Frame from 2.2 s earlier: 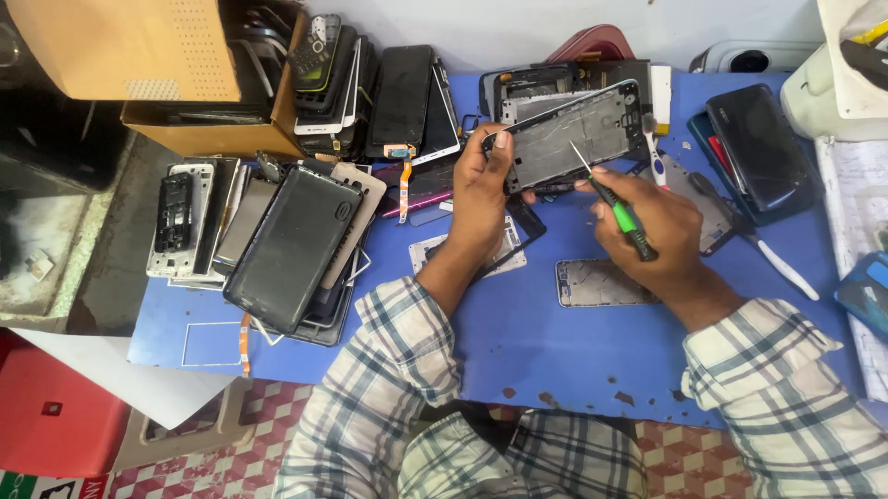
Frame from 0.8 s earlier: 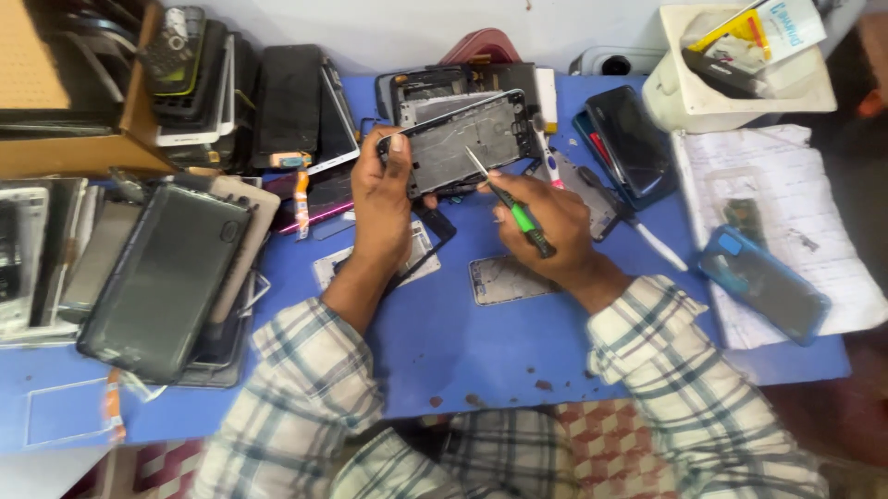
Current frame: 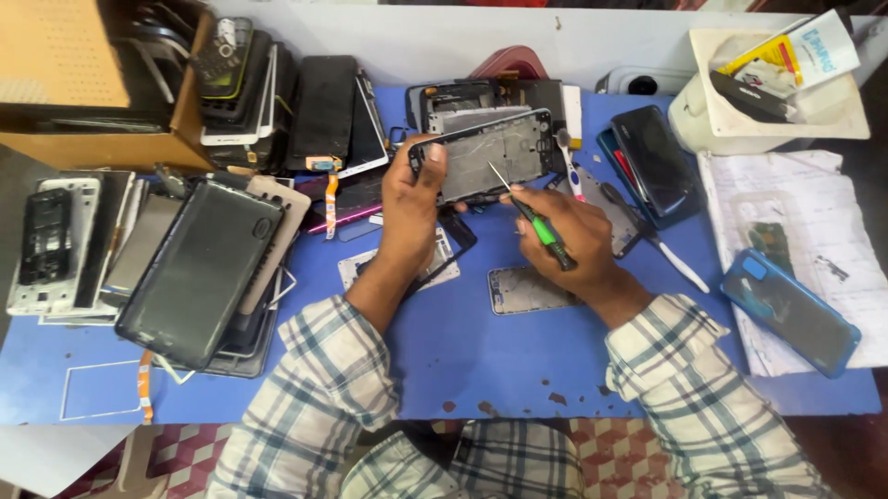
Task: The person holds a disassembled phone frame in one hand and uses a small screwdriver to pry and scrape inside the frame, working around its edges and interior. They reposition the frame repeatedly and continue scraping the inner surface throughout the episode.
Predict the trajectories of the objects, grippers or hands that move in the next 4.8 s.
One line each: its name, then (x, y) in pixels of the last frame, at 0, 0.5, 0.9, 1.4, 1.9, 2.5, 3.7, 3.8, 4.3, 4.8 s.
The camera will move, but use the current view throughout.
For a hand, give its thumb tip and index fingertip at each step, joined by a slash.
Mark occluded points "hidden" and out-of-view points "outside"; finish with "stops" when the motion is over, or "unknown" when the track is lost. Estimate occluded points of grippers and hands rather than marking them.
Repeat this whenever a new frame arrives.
left hand: (441, 136)/(454, 138) (444, 132)/(466, 143) (436, 135)/(460, 140) (428, 140)/(455, 141) (431, 140)/(454, 146) (426, 140)/(452, 143) (425, 147)/(448, 146) (424, 146)/(449, 145) (425, 144)/(451, 143) (429, 140)/(456, 142)

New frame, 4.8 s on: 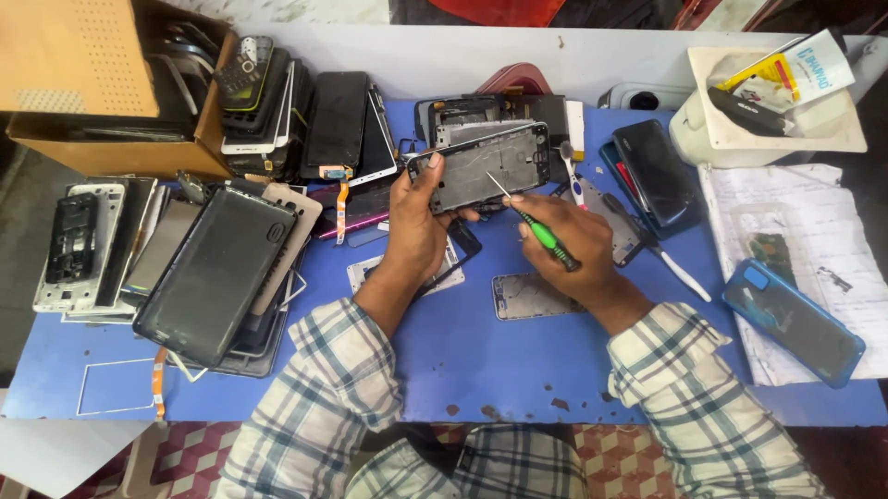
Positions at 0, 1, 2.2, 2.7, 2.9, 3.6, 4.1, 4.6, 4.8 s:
disassembled black and gray phone frame: (480, 166) (474, 168) (475, 167) (477, 169) (471, 167) (473, 168) (471, 167) (465, 173) (460, 179)
left hand: (436, 147)/(462, 149) (431, 147)/(454, 146) (429, 150)/(453, 150) (431, 151)/(456, 153) (425, 151)/(451, 152) (425, 150)/(451, 149) (424, 148)/(450, 148) (417, 141)/(445, 143) (408, 141)/(436, 142)
right hand: (524, 226)/(518, 200) (518, 222)/(514, 194) (519, 222)/(512, 193) (514, 226)/(507, 196) (518, 223)/(511, 193) (515, 224)/(508, 194) (515, 222)/(508, 192) (509, 227)/(504, 201) (504, 232)/(498, 203)

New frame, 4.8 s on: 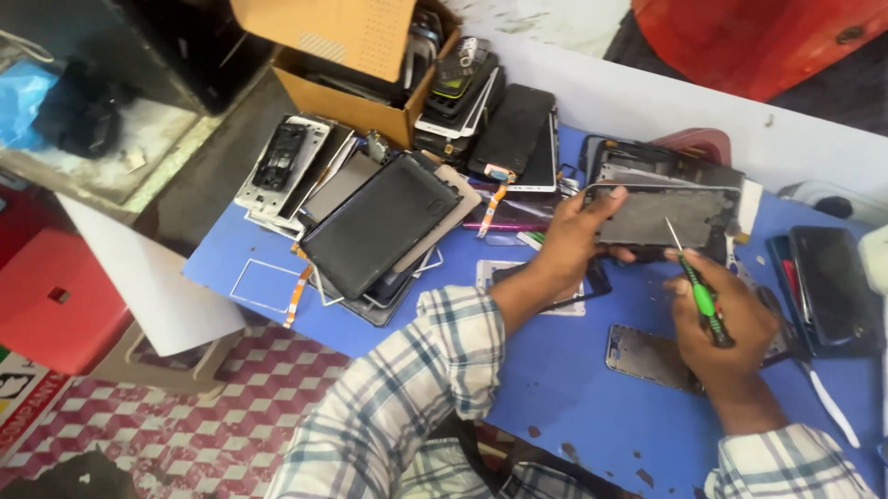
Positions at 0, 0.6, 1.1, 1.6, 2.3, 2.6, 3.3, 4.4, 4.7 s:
disassembled black and gray phone frame: (660, 218) (651, 228) (641, 191) (634, 240) (627, 260) (627, 260) (632, 251) (688, 207) (699, 221)
small green and black screwdriver: (699, 291) (686, 302) (768, 301) (778, 294) (715, 301) (717, 304) (716, 291) (787, 297) (741, 306)
left hand: (635, 167)/(650, 176) (622, 167)/(644, 182) (601, 141)/(628, 155) (641, 192)/(625, 178) (692, 230)/(696, 222) (682, 210)/(692, 215) (637, 235)/(631, 167) (671, 207)/(668, 198) (682, 229)/(689, 204)
right hand: (680, 283)/(687, 253) (666, 282)/(677, 263) (755, 256)/(740, 236) (750, 251)/(748, 240) (683, 279)/(694, 265) (682, 281)/(694, 267) (687, 267)/(696, 233) (819, 307)/(768, 248) (724, 285)/(723, 261)

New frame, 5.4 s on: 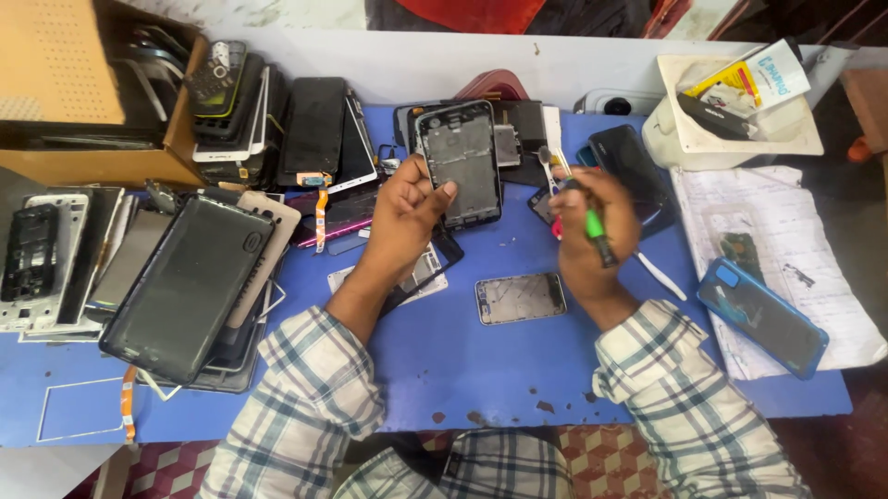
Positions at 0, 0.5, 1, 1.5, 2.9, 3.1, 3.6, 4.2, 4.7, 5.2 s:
disassembled black and gray phone frame: (461, 164) (457, 164) (470, 171) (474, 175) (473, 187) (475, 187) (472, 191) stops
small green and black screwdriver: (590, 216) (584, 196) (554, 205) (530, 240) (526, 242) (527, 241) (525, 241) stops
left hand: (461, 176)/(461, 160) (452, 179)/(451, 164) (456, 187)/(459, 166) stops
right hand: (565, 189)/(570, 168) (561, 169)/(571, 149) (532, 190)/(539, 166) (503, 225)/(505, 209) (497, 228)/(496, 212) (497, 226)/(499, 211) (493, 227)/(493, 214) stops

